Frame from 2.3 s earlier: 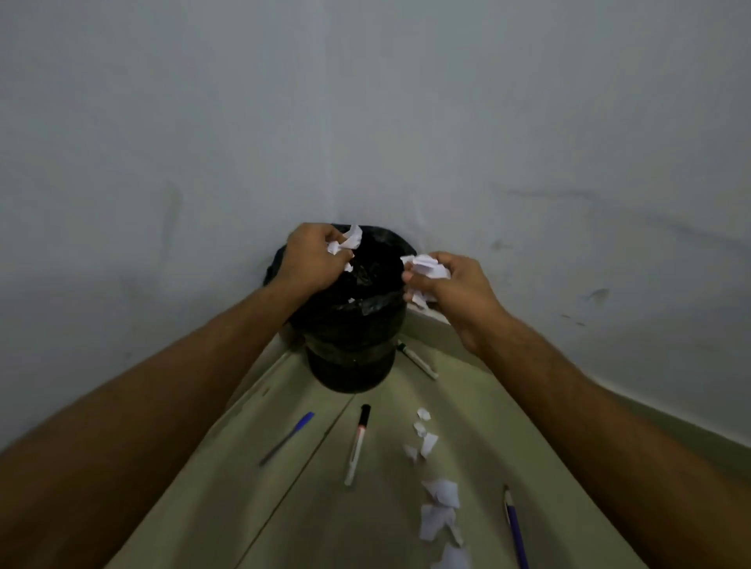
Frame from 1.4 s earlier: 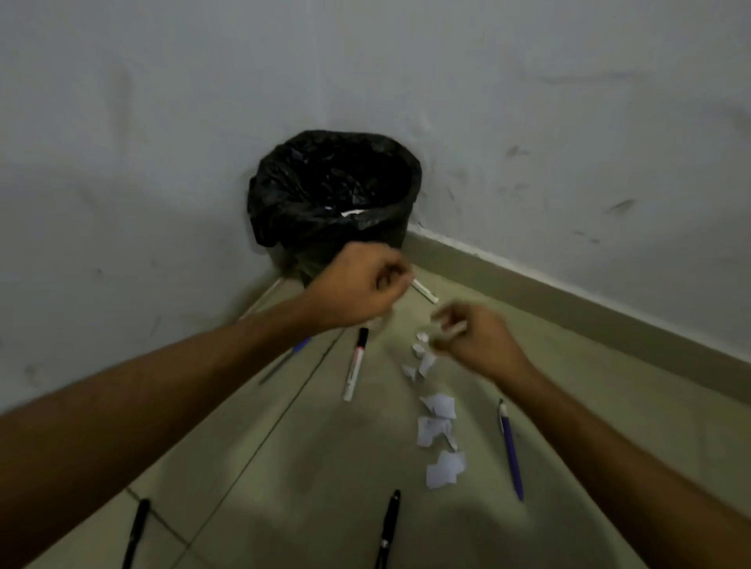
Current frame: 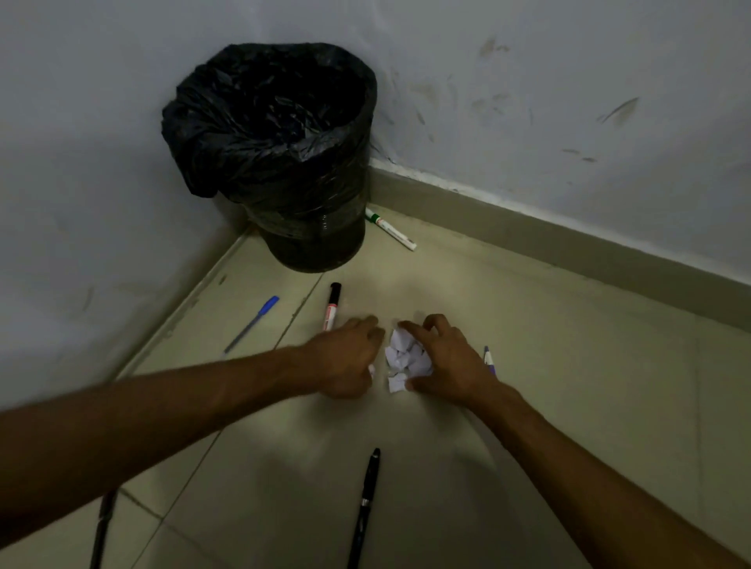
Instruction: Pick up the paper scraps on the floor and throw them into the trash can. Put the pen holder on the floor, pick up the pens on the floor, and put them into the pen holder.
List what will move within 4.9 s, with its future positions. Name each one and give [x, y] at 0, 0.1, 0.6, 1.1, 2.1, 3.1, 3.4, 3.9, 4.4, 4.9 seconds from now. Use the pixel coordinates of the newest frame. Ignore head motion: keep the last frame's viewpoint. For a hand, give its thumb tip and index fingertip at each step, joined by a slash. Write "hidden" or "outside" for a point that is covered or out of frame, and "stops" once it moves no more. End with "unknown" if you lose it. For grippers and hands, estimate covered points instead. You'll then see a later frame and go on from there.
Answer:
pile of white paper scraps: [404, 358] [399, 364] [381, 380] [383, 376] [251, 66] [309, 157] stops
left hand: [363, 378]/[376, 326] [349, 409]/[371, 346] [372, 412]/[359, 370] [385, 383]/[376, 364] [243, 74]/[227, 76] unknown
right hand: [402, 389]/[399, 326] [396, 396]/[389, 333] [389, 407]/[392, 340] [375, 382]/[375, 361] [297, 59]/[301, 51] unknown

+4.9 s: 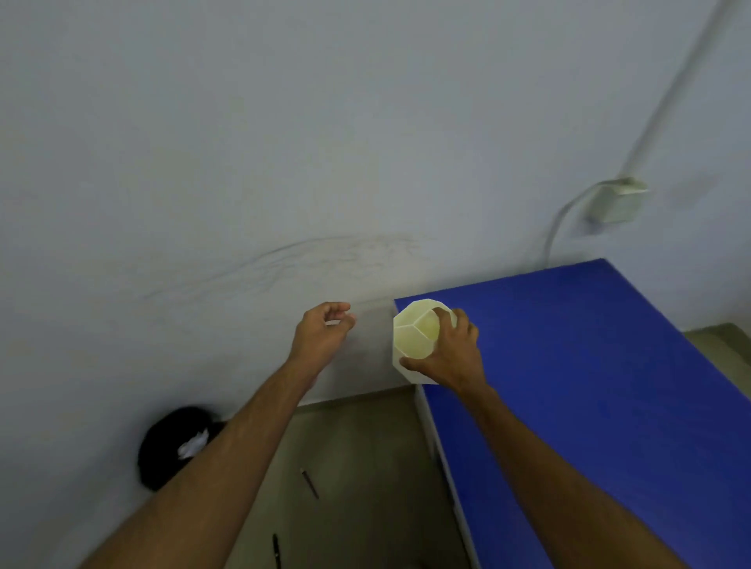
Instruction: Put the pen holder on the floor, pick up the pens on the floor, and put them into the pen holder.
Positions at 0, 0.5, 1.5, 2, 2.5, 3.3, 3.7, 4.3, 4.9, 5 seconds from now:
cream pen holder: [422, 340] [193, 431] [239, 493] [240, 507] stops
black pen with silver band: [277, 551] [277, 551] [277, 551] [277, 551] [277, 551] [228, 550] [229, 531] [223, 484] [232, 501] [234, 501]
slim black pen: outside outside outside outside outside outside outside [218, 507] [227, 510] [228, 509]
left hand: [350, 312]/[346, 305] [84, 473]/[87, 468] [217, 520]/[216, 517] [212, 508]/[211, 504] [210, 509]/[209, 506] outside outside [210, 501]/[209, 496] [226, 508]/[223, 503] [230, 512]/[226, 506]
right hand: [400, 362]/[437, 313] [185, 470]/[207, 396] [251, 514]/[239, 480] [241, 517]/[230, 483] [241, 525]/[235, 524] [228, 554]/[223, 551] [225, 524]/[221, 525] [220, 480]/[218, 479] [228, 502]/[223, 496] [229, 508]/[223, 500]

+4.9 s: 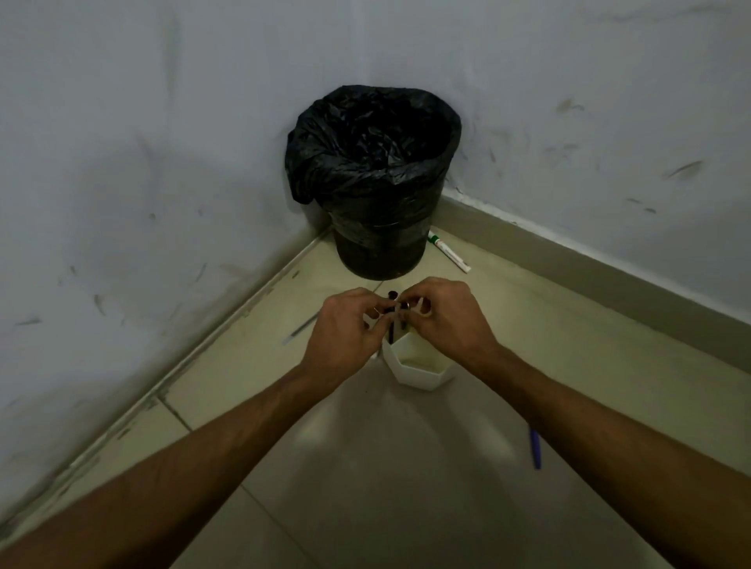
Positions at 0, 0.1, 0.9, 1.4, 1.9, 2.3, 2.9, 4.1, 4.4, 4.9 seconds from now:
black pen with silver band: [404, 317] [407, 319] [400, 339] stops
slim black pen: [391, 323] [392, 322] [392, 342] stops
purple pen: [535, 446] [535, 446] [527, 381] [482, 287] [487, 278] [490, 281] [485, 293] [458, 348] stops
blue-capped pen: [303, 326] [303, 326] [303, 326] [303, 326] [332, 295] [455, 271] [464, 299] [469, 355] stops
black-capped white marker: [382, 327] [382, 327] [382, 327] [382, 327] [382, 327] [382, 327] hidden [383, 316] [367, 295] [369, 279]
green-capped white marker: [449, 252] [449, 252] [449, 252] [449, 252] [449, 252] [449, 252] [449, 252] [449, 252] [445, 248] [490, 242]
left hand: [395, 314]/[395, 301] [399, 328]/[397, 311] [326, 317]/[346, 306] [309, 291]/[304, 278] [330, 302]/[329, 293] [465, 252]/[475, 235] [473, 297]/[476, 285] [390, 321]/[382, 309] [370, 303]/[366, 291] [378, 274]/[378, 267]
right hand: [402, 308]/[398, 292] [400, 320]/[397, 297] [511, 359]/[511, 365] [466, 263]/[457, 271] [481, 270]/[470, 272] [498, 257]/[497, 255] [492, 275]/[496, 265] [482, 280]/[474, 281] [459, 256]/[456, 246] [485, 254]/[488, 247]

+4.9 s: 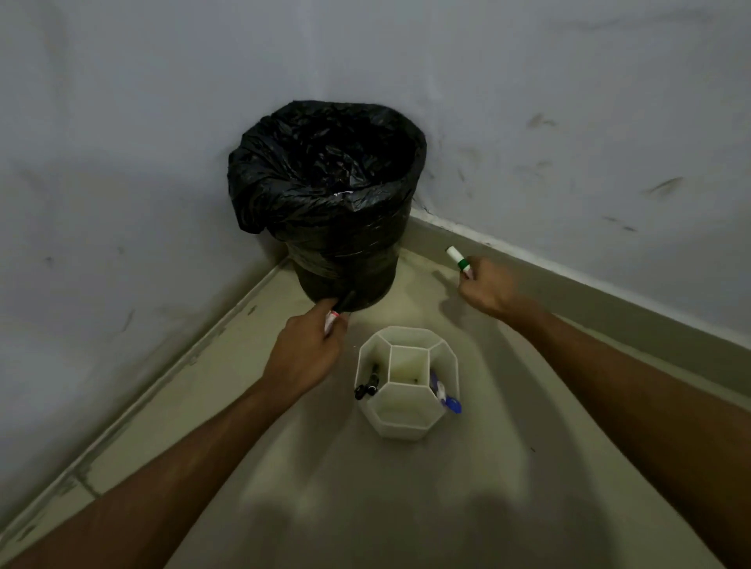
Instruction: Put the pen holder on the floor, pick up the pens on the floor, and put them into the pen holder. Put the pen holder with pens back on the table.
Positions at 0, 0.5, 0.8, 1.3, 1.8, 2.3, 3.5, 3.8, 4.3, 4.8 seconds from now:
black-capped white marker: [333, 317] [389, 328] [395, 363] [401, 375] [408, 415] hidden hidden hidden hidden hidden
green-capped white marker: [465, 266] [457, 336] [444, 365] [434, 393] [436, 399] hidden hidden hidden hidden hidden
left hand: [343, 311]/[343, 302] [398, 299]/[410, 291] [395, 310]/[385, 283] [406, 345]/[397, 293] [412, 407]/[414, 384] [343, 330]/[346, 311] unknown
right hand: [460, 280]/[462, 271] [454, 287]/[442, 297] [442, 326]/[440, 325] [431, 363]/[425, 342] [429, 400]/[427, 383] [433, 453]/[421, 328] unknown

